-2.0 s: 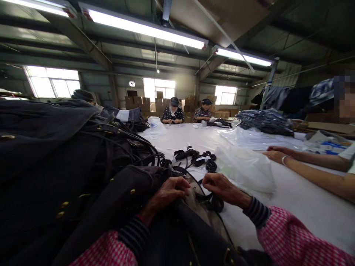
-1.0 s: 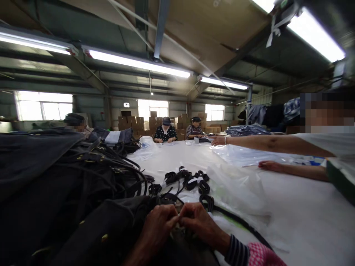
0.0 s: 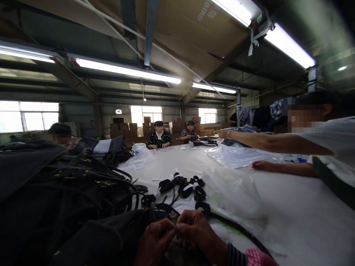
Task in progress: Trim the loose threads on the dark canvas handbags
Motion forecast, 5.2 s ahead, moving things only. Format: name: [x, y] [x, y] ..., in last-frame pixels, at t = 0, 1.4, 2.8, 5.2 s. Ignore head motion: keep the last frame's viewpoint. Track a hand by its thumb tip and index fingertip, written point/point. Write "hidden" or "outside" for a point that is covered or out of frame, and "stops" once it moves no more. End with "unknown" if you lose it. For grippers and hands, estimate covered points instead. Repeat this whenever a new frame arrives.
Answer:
dark canvas handbag with brass buckles: [175, 257] [183, 252] outside outside
rolled black strap: [203, 209] [203, 209] [206, 246] hidden
left hand: [176, 227]/[175, 238] [180, 228]/[175, 239] outside/[184, 264] unknown
right hand: [176, 228]/[178, 229] [179, 226]/[181, 226] [209, 220]/[195, 224] [188, 233]/[180, 225]

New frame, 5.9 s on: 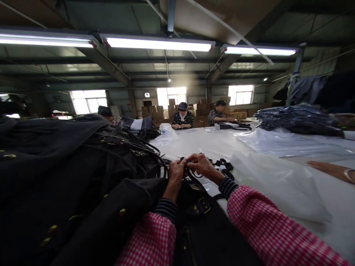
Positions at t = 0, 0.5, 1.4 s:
dark canvas handbag with brass buckles: [197, 229] [201, 234] outside
left hand: [187, 158]/[186, 165] [175, 160]/[176, 164] [231, 244]/[228, 217]
right hand: [187, 165]/[186, 163] [211, 189]/[211, 191] [244, 240]/[238, 244]

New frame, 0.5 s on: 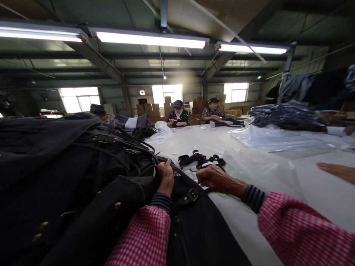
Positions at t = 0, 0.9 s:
dark canvas handbag with brass buckles: [194, 225] outside
left hand: [170, 157]/[171, 161] [220, 231]/[218, 208]
right hand: [203, 184]/[203, 185] [232, 227]/[226, 232]

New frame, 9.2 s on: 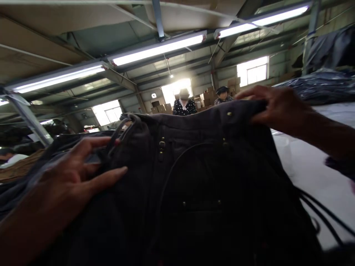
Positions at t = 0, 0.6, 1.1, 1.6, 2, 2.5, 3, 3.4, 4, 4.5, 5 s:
dark canvas handbag with brass buckles: hidden [113, 182] [118, 177] stops
dark canvas handbag with brass buckles: hidden [191, 220] [199, 215] [201, 197] [206, 210] [212, 214] [207, 211] [207, 211] [206, 198] [209, 203] [210, 205]

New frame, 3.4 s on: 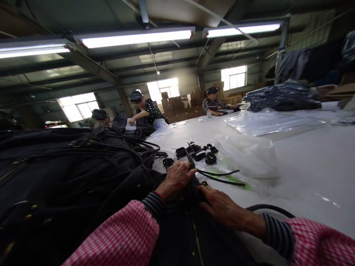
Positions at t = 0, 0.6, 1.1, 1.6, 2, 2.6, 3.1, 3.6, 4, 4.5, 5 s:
dark canvas handbag with brass buckles: [194, 229] [193, 211] [196, 219] [198, 222] [193, 229] [194, 211] [191, 215] [192, 225] [191, 223] [196, 213] [196, 198]
rolled black strap: hidden hidden hidden hidden [211, 159] [207, 159] [206, 176] [209, 174] stops
left hand: [195, 171]/[190, 172] [192, 161]/[188, 167] [187, 161]/[184, 168] [200, 169]/[202, 164] [211, 203]/[200, 201] [196, 192]/[195, 195] [194, 186]/[194, 192] [188, 182]/[184, 190] [190, 187]/[187, 194] [191, 193]/[208, 195] [229, 183]/[232, 175]
right hand: [202, 204]/[196, 197] [197, 169]/[197, 170] [217, 186]/[218, 190] [258, 249]/[253, 248] [223, 199]/[226, 205] [213, 160]/[208, 160] [219, 182]/[206, 176] [267, 198]/[248, 193] [273, 205]/[249, 192] [297, 185]/[285, 184] [290, 189]/[295, 197]

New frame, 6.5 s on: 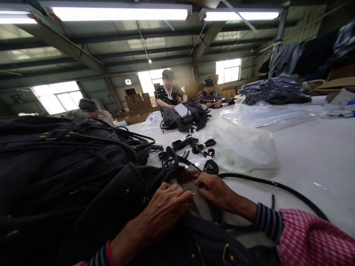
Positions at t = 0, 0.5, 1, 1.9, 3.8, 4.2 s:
dark canvas handbag with brass buckles: [189, 233] [192, 234] [186, 236] [189, 234] [201, 223] [193, 230]
left hand: [187, 206]/[191, 204] [189, 200]/[177, 210] [179, 198]/[183, 190] [188, 192]/[188, 194] [195, 211]/[197, 219] [191, 204]/[192, 214]
right hand: [202, 190]/[198, 189] [196, 189]/[194, 190] [195, 192]/[192, 191] [219, 165]/[216, 163] [203, 206]/[193, 205] [231, 185]/[217, 164]

